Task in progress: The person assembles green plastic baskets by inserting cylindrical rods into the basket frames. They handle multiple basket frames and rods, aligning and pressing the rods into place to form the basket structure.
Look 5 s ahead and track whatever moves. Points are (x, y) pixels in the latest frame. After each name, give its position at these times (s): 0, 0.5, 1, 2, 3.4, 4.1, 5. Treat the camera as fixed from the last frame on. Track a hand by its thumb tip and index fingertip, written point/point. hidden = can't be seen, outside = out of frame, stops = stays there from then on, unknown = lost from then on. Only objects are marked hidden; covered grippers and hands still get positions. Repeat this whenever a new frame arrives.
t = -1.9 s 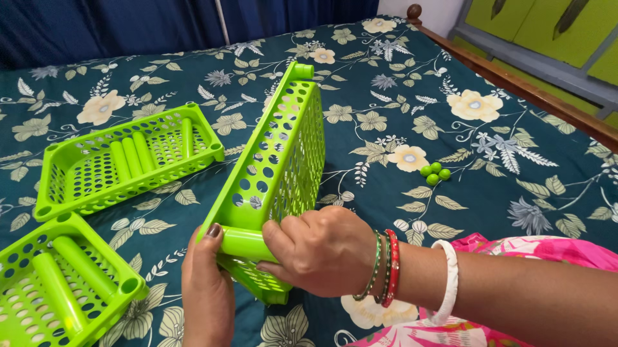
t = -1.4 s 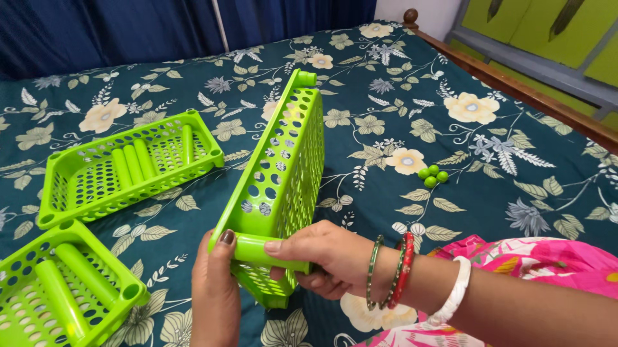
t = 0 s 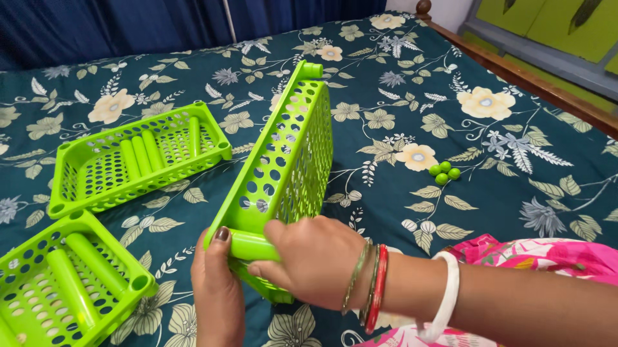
right hand: (255, 272)/(284, 249) (266, 285)/(282, 250) (259, 247)/(277, 273) (260, 264)/(278, 241) (256, 248)/(285, 269) (263, 273)/(291, 248) (260, 267)/(284, 248)

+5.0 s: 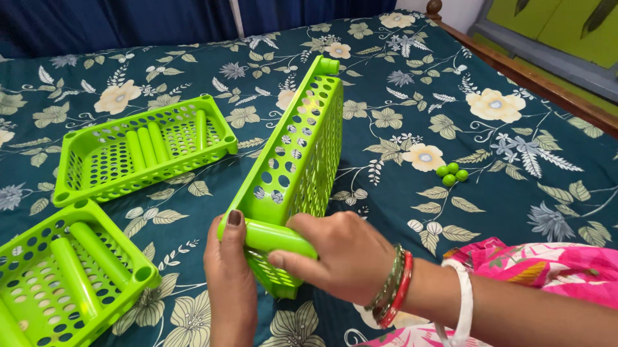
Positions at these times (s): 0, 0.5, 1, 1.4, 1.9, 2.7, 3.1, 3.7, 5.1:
right hand: (273, 262)/(297, 244) (290, 281)/(298, 229) (275, 240)/(285, 270) (285, 273)/(288, 226) (274, 244)/(286, 268) (278, 236)/(290, 265) (285, 269)/(297, 237) (288, 267)/(303, 234) (286, 234)/(290, 265)

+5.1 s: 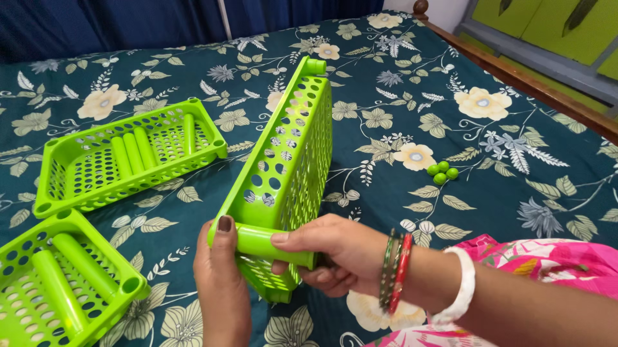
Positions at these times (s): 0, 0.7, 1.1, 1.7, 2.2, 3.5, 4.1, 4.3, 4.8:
right hand: (275, 239)/(280, 271) (281, 249)/(285, 270) (286, 281)/(285, 226) (276, 241)/(281, 264) (272, 268)/(293, 237) (272, 279)/(278, 223) (270, 237)/(272, 260) (268, 252)/(282, 228) (263, 237)/(274, 266)

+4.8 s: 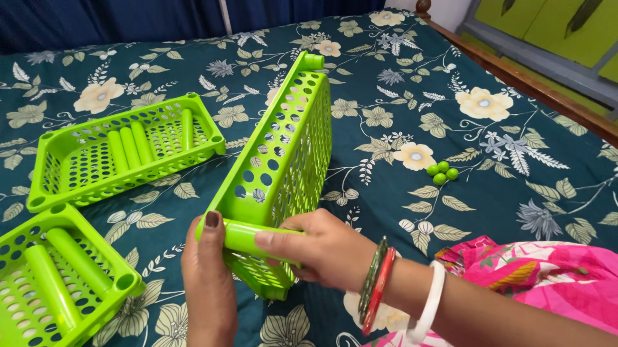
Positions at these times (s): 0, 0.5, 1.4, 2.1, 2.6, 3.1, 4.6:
green cylindrical plastic rod: (264, 241) (267, 241) (261, 242) (255, 240) (252, 240) (249, 240) (259, 241)
left hand: (209, 218)/(234, 216) (214, 217)/(237, 218) (204, 219)/(226, 214) (196, 220)/(220, 212) (197, 219)/(221, 214) (191, 220)/(217, 210) (205, 218)/(231, 216)
right hand: (261, 236)/(272, 266) (270, 271)/(282, 233) (266, 269)/(284, 238) (260, 269)/(259, 221) (260, 227)/(266, 262) (256, 265)/(280, 247) (267, 268)/(276, 229)

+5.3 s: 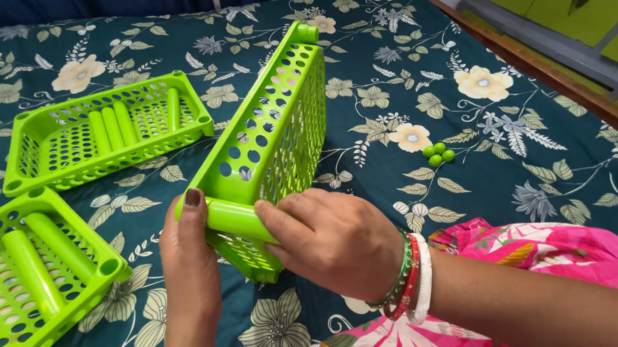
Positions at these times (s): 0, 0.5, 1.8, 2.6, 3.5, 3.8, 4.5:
green cylindrical plastic rod: (246, 221) (247, 219) (251, 225) (249, 229) (236, 226) (235, 226) (231, 230)
left hand: (187, 197)/(218, 194) (181, 198)/(216, 195) (188, 196)/(214, 211) (184, 196)/(214, 214) (179, 195)/(210, 215) (177, 199)/(209, 214) (169, 196)/(196, 195)
right hand: (268, 249)/(259, 206) (256, 224)/(255, 232) (261, 225)/(273, 229) (245, 253)/(276, 233) (240, 223)/(252, 211) (237, 225)/(248, 216) (229, 263)/(256, 218)

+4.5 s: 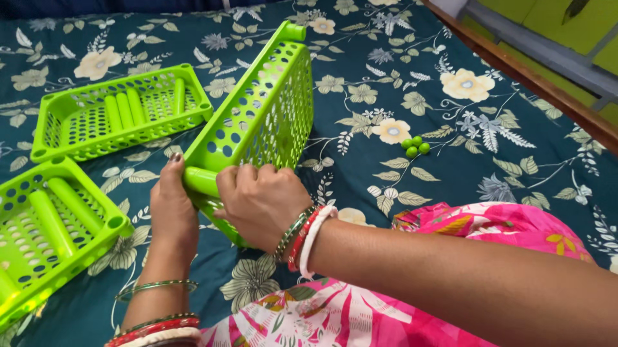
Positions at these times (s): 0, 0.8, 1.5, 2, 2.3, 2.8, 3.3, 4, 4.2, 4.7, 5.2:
green cylindrical plastic rod: (219, 186) (220, 184) (210, 186) (215, 189) (205, 190) (213, 191) stops
left hand: (171, 160)/(194, 164) (174, 158)/(197, 165) (160, 160)/(186, 165) (166, 160)/(190, 167) (157, 164)/(182, 174) stops
right hand: (217, 213)/(240, 177) (204, 194)/(243, 195) (204, 204)/(227, 186) (207, 205)/(229, 180) (222, 187)/(230, 179) (234, 211)/(236, 196) (215, 186)/(225, 182) (223, 190)/(234, 177) (221, 186)/(231, 183) (237, 214)/(240, 203) (226, 187)/(236, 183)

